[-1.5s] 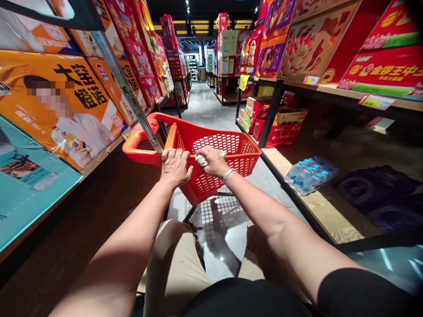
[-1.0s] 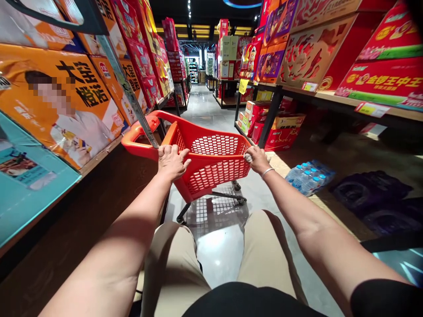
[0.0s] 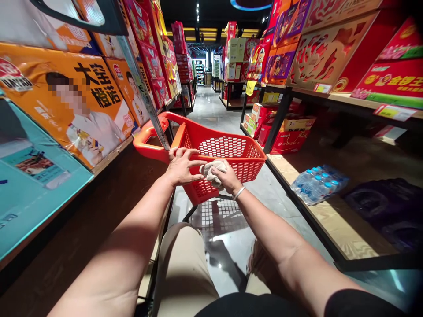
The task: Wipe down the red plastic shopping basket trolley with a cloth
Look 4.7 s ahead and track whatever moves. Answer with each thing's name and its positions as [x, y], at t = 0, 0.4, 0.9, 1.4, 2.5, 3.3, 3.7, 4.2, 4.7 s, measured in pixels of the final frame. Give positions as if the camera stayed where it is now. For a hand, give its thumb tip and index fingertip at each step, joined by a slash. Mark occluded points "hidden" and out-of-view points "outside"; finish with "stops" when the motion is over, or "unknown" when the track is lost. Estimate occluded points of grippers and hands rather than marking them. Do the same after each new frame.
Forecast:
red plastic shopping trolley: [206, 158] [208, 157] [208, 160] [207, 159] [206, 159] [199, 158] [199, 157] stops
white cleaning cloth: [213, 172] [208, 163] [239, 158] [246, 159] [223, 195] [244, 162] [239, 173] [216, 157] [241, 165]
left hand: [202, 175]/[202, 167] [199, 167]/[200, 169] [200, 170]/[201, 153] [200, 168]/[202, 156] [196, 170]/[205, 157] [212, 169]/[216, 158] [209, 169]/[212, 158] [209, 169]/[211, 159] [219, 170]/[222, 157]
right hand: [211, 168]/[215, 164] [200, 169]/[209, 152] [242, 163]/[236, 151] [248, 161]/[242, 156] [220, 196]/[217, 197] [240, 168]/[236, 164] [241, 178]/[235, 173] [216, 164]/[211, 157] [242, 172]/[236, 165]

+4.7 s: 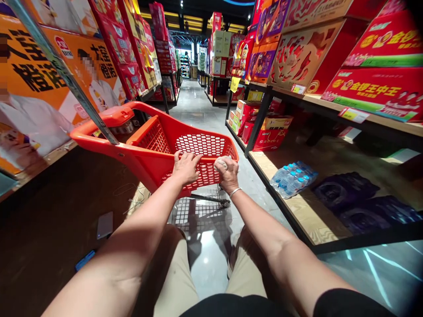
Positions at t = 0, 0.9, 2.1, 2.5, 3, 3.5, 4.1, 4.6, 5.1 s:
white cleaning cloth: [221, 164] [220, 178] [232, 172] [237, 163] [228, 175] [222, 184] [222, 179] [217, 178] [235, 164]
left hand: [197, 169]/[200, 156] [191, 169]/[195, 160] [193, 173]/[198, 161] [208, 176]/[207, 173] [209, 170]/[205, 170] [208, 170]/[205, 170] [207, 168]/[206, 171] [206, 167]/[208, 171] [208, 164]/[209, 169]
right hand: [222, 171]/[215, 164] [225, 182]/[217, 176] [236, 177]/[228, 173] [243, 167]/[233, 162] [227, 184]/[223, 173] [222, 193]/[216, 183] [223, 189]/[215, 180] [222, 179]/[212, 173] [241, 169]/[230, 164]

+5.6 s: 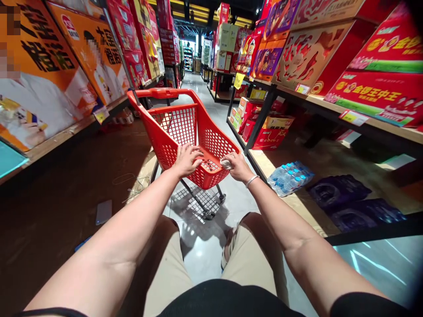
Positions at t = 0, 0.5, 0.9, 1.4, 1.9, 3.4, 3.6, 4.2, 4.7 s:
red plastic shopping trolley: [186, 141] [184, 139] [183, 139] [179, 141] [176, 142] stops
white cleaning cloth: [226, 164] [197, 189] [201, 175] [198, 168] [195, 171] [205, 191] [188, 182] [199, 169] [210, 164]
left hand: [203, 162]/[204, 160] [190, 174]/[198, 169] [188, 174]/[195, 169] [181, 178]/[186, 174] [177, 178]/[182, 175] [172, 178]/[176, 177] [172, 177]/[177, 177] [174, 179]/[177, 178] [177, 173]/[177, 173]
right hand: [227, 166]/[221, 163] [198, 193]/[192, 192] [202, 179]/[195, 176] [199, 174]/[193, 171] [197, 176]/[189, 168] [211, 195]/[201, 188] [190, 189]/[181, 185] [202, 171]/[194, 167] [213, 167]/[210, 165]

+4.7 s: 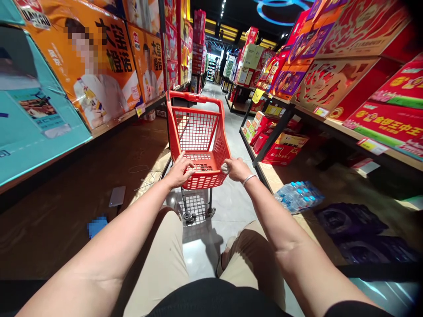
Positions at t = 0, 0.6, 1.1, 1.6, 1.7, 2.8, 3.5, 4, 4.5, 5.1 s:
red plastic shopping trolley: [197, 144] [204, 146] [209, 146] [210, 144] [210, 147] [205, 146] [207, 147] [213, 146] [214, 145] [213, 143]
white cleaning cloth: [225, 167] [214, 177] [217, 172] [209, 198] [209, 198] [223, 152] [226, 149] [212, 167] [201, 166] [215, 162]
left hand: [194, 170]/[194, 170] [205, 181]/[206, 174] [201, 174]/[202, 174] [199, 173]/[202, 173] [199, 173]/[201, 174] [198, 173]/[190, 178] [188, 173]/[195, 171] [195, 174]/[193, 178] [191, 163]/[188, 173] [194, 165]/[190, 173]
right hand: [227, 170]/[224, 168] [219, 178]/[211, 175] [222, 177]/[214, 166] [211, 200]/[204, 199] [214, 198]/[206, 194] [222, 154]/[219, 150] [229, 153]/[222, 149] [211, 174]/[205, 167] [202, 173]/[197, 166] [216, 169]/[212, 159]

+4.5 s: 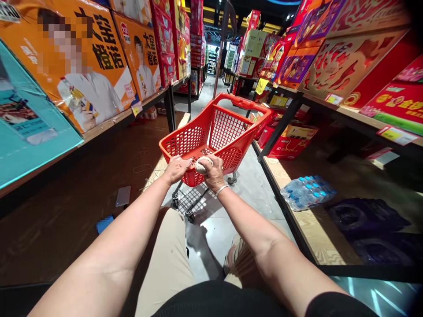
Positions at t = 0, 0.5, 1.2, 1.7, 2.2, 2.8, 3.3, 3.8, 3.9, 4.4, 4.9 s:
red plastic shopping trolley: [215, 142] [214, 140] [215, 139] [217, 138] [232, 147] [243, 151] [244, 157] [239, 155] [240, 155] [236, 155] [236, 156]
white cleaning cloth: [202, 165] [217, 160] [213, 160] [224, 151] [218, 162] [215, 174] [210, 176] [267, 152] [243, 158] [239, 158] [232, 159]
left hand: [191, 162]/[189, 172] [194, 165]/[191, 173] [199, 170]/[202, 171] [197, 170]/[200, 169] [195, 165]/[202, 160] [194, 167]/[203, 159] [195, 169]/[203, 162] stops
right hand: [204, 172]/[198, 165] [218, 167]/[214, 157] [214, 159]/[210, 154] [223, 152]/[225, 149] [221, 168]/[214, 158] [217, 179]/[209, 175] [208, 181]/[202, 180] [266, 153]/[264, 150] [243, 159]/[240, 156] [242, 159]/[237, 157] [235, 165]/[228, 157]

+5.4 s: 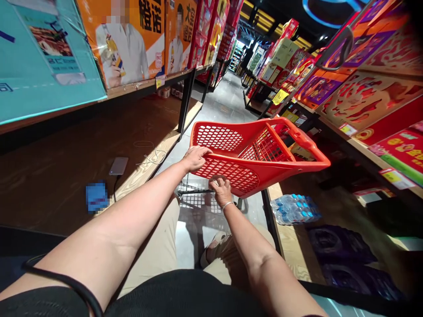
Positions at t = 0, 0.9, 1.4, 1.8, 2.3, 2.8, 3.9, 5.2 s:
red plastic shopping trolley: [248, 157] [247, 157] [248, 157] [248, 157] [247, 155] [244, 154] [243, 152] [237, 153]
white cleaning cloth: [213, 183] [223, 186] [236, 178] [252, 173] [243, 181] hidden [228, 159] [238, 157]
left hand: [202, 160]/[212, 155] [202, 160]/[211, 154] [202, 160]/[209, 154] [201, 159]/[209, 154] [202, 159]/[209, 153] [200, 158]/[206, 153] [202, 159]/[208, 151] [211, 155]/[220, 142]
right hand: [217, 187]/[210, 184] [227, 188]/[219, 186] [237, 181]/[232, 176] [250, 179]/[246, 172] [242, 189]/[237, 184] unknown

